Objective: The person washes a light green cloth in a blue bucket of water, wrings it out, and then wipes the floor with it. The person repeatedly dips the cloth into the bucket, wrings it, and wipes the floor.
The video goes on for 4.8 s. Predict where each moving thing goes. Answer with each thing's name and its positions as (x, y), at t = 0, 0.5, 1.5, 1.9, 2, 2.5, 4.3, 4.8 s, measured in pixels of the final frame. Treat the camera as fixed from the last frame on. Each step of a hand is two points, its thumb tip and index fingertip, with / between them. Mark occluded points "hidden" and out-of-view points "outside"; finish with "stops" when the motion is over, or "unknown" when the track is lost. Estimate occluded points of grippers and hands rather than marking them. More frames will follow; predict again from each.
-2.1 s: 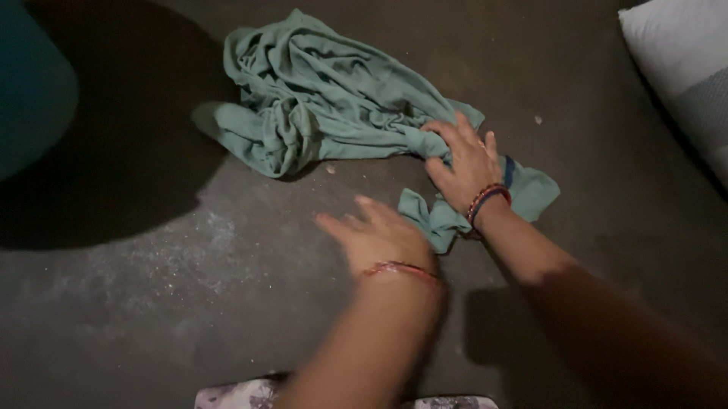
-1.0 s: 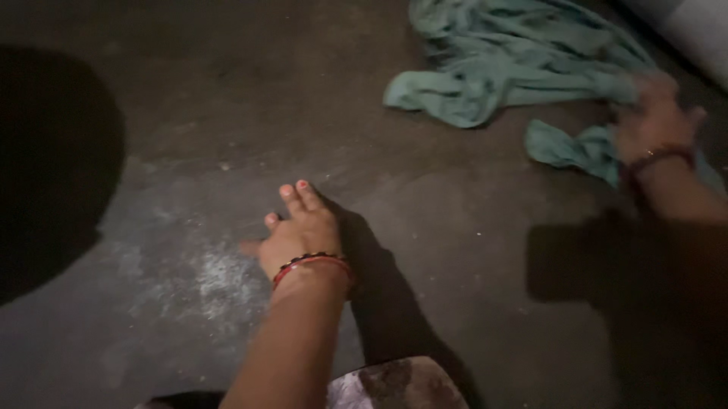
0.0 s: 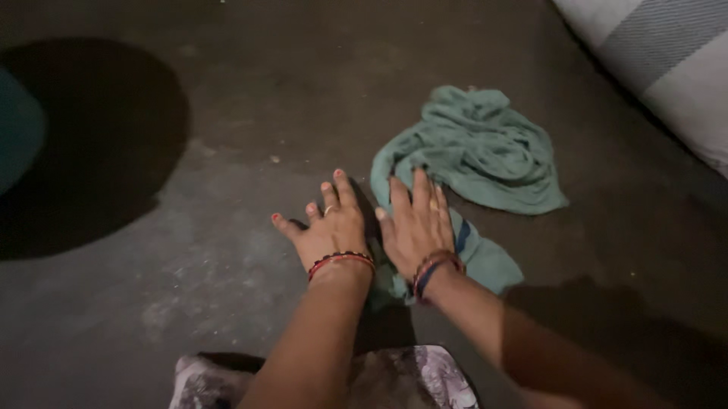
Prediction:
light green cloth: (466, 170) (467, 150) (494, 173) (493, 190) (491, 184) (488, 149) hidden (537, 212)
left hand: (352, 237)/(333, 175) (335, 235)/(343, 174) (298, 264)/(316, 170) (298, 242)/(308, 191) (303, 237)/(312, 188) (372, 248)/(321, 162) (378, 242)/(343, 151) (354, 219)/(330, 132)
right hand: (386, 215)/(400, 179) (389, 186)/(401, 155) (421, 192)/(440, 165) (426, 206)/(446, 181) (427, 202)/(446, 175) (431, 168)/(448, 142) unknown

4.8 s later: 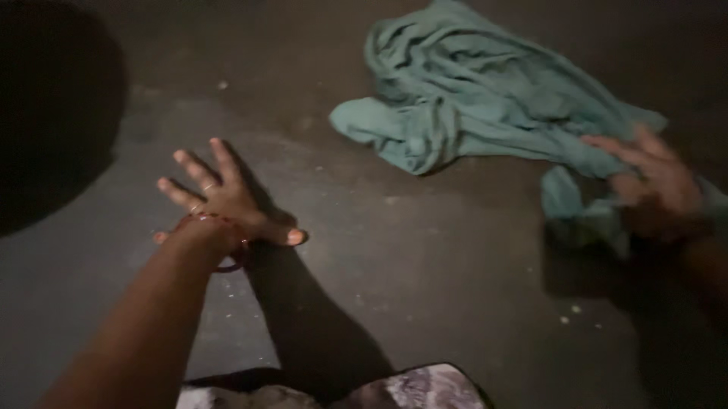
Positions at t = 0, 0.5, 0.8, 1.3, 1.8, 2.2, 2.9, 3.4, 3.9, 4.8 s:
light green cloth: (512, 114) (515, 84) (506, 76) (501, 54) (532, 50) (626, 53) (568, 61) (548, 64) (546, 66) (535, 125)
left hand: (301, 240)/(213, 146) (531, 186)/(411, 112) (524, 166)/(405, 91) (509, 159)/(409, 79) (492, 158)/(405, 86) (502, 140)/(401, 79) (489, 130)/(366, 91) (435, 209)/(366, 157) (308, 320)/(286, 261) (248, 314)/(217, 216)
right hand: (616, 174)/(596, 150) (599, 156)/(579, 116) (580, 153)/(568, 109) (604, 85)/(588, 51) (660, 67)/(657, 55) (698, 115)/(699, 83) (523, 162)/(537, 104) (485, 146)/(506, 94) (476, 146)/(495, 100) (458, 193)/(488, 151)

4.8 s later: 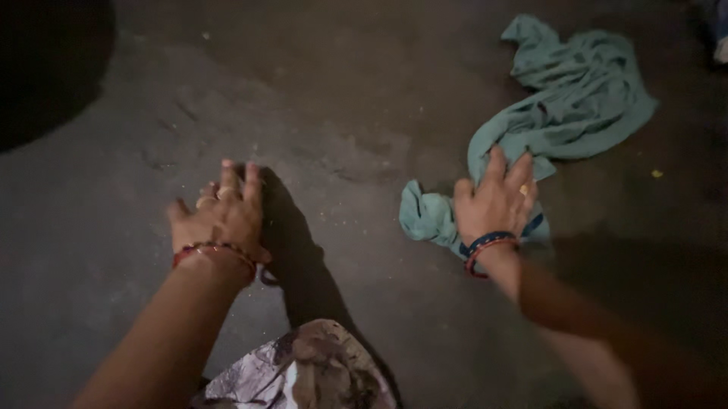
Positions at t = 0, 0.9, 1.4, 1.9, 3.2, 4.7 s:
light green cloth: (546, 125) (520, 109) (478, 71) (276, 112) (370, 138) (377, 112)
left hand: (263, 258)/(247, 165) (251, 246)/(152, 187) (256, 237)/(134, 189) (270, 232)/(163, 184) (224, 211)/(111, 156) (384, 269)/(343, 216)
right hand: (466, 180)/(499, 145) (480, 140)/(503, 113) (432, 80)/(478, 54) (226, 87)/(262, 82) (471, 189)/(454, 175) (473, 133)/(446, 106)

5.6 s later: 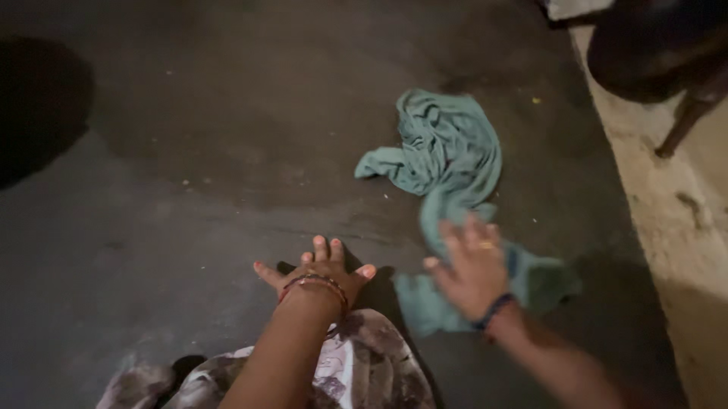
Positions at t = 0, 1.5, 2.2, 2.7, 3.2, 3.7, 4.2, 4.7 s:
light green cloth: (455, 199) (364, 190) (402, 200) (417, 168) (402, 116) (338, 121) (284, 190) (372, 235)
left hand: (369, 265)/(336, 241) (174, 328)/(189, 263) (139, 334)/(140, 230) (188, 292)/(167, 214) (240, 254)/(178, 185) (288, 260)/(229, 196) (236, 264)/(222, 219) (177, 282)/(183, 227)
right hand: (431, 260)/(447, 220) (304, 236)/(320, 200) (360, 240)/(361, 240) (379, 215)/(386, 180) (344, 122)/(365, 101) (266, 139)/(276, 108) (269, 244)/(256, 216) (429, 264)/(407, 235)

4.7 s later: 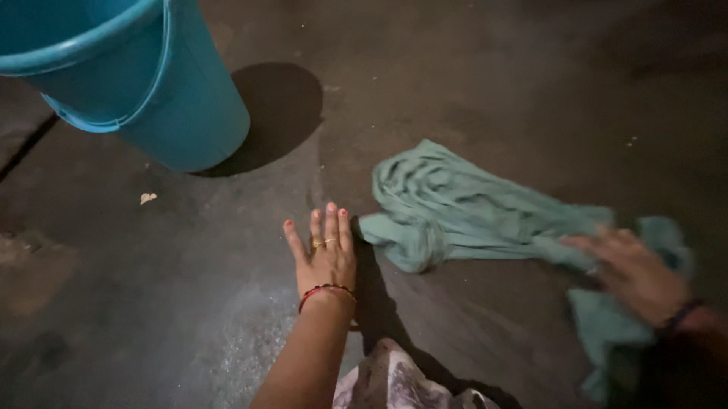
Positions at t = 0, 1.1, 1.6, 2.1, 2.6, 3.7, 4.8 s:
light green cloth: (518, 233) (387, 180) (463, 243) (596, 228) (688, 308) (612, 272) (677, 287)
left hand: (332, 264)/(339, 211) (366, 265)/(370, 209) (407, 234)/(442, 192) (406, 222)/(456, 186) (416, 228)/(453, 191) (444, 293)/(460, 223) (455, 277)/(471, 230)
right hand: (595, 269)/(564, 234) (361, 191)/(365, 140) (424, 256)/(398, 230) (601, 226)/(602, 181) (683, 314)/outside (598, 254)/(670, 240) (666, 265)/outside

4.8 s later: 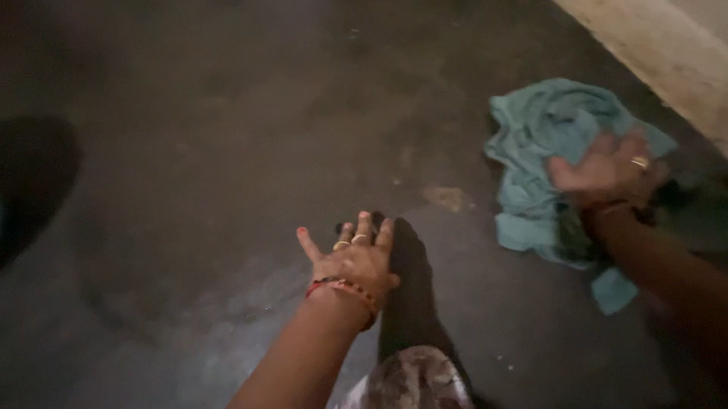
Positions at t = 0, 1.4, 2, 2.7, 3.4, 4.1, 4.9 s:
light green cloth: (569, 176) (438, 237) (304, 345) (275, 388) (258, 378) hidden hidden
left hand: (393, 278)/(387, 220) (303, 353)/(275, 285) outside/(186, 381) outside outside unknown
right hand: (555, 162)/(614, 130) (403, 229)/(451, 189) (256, 348)/(272, 289) (214, 393)/(238, 315) (241, 363)/(269, 336) unknown

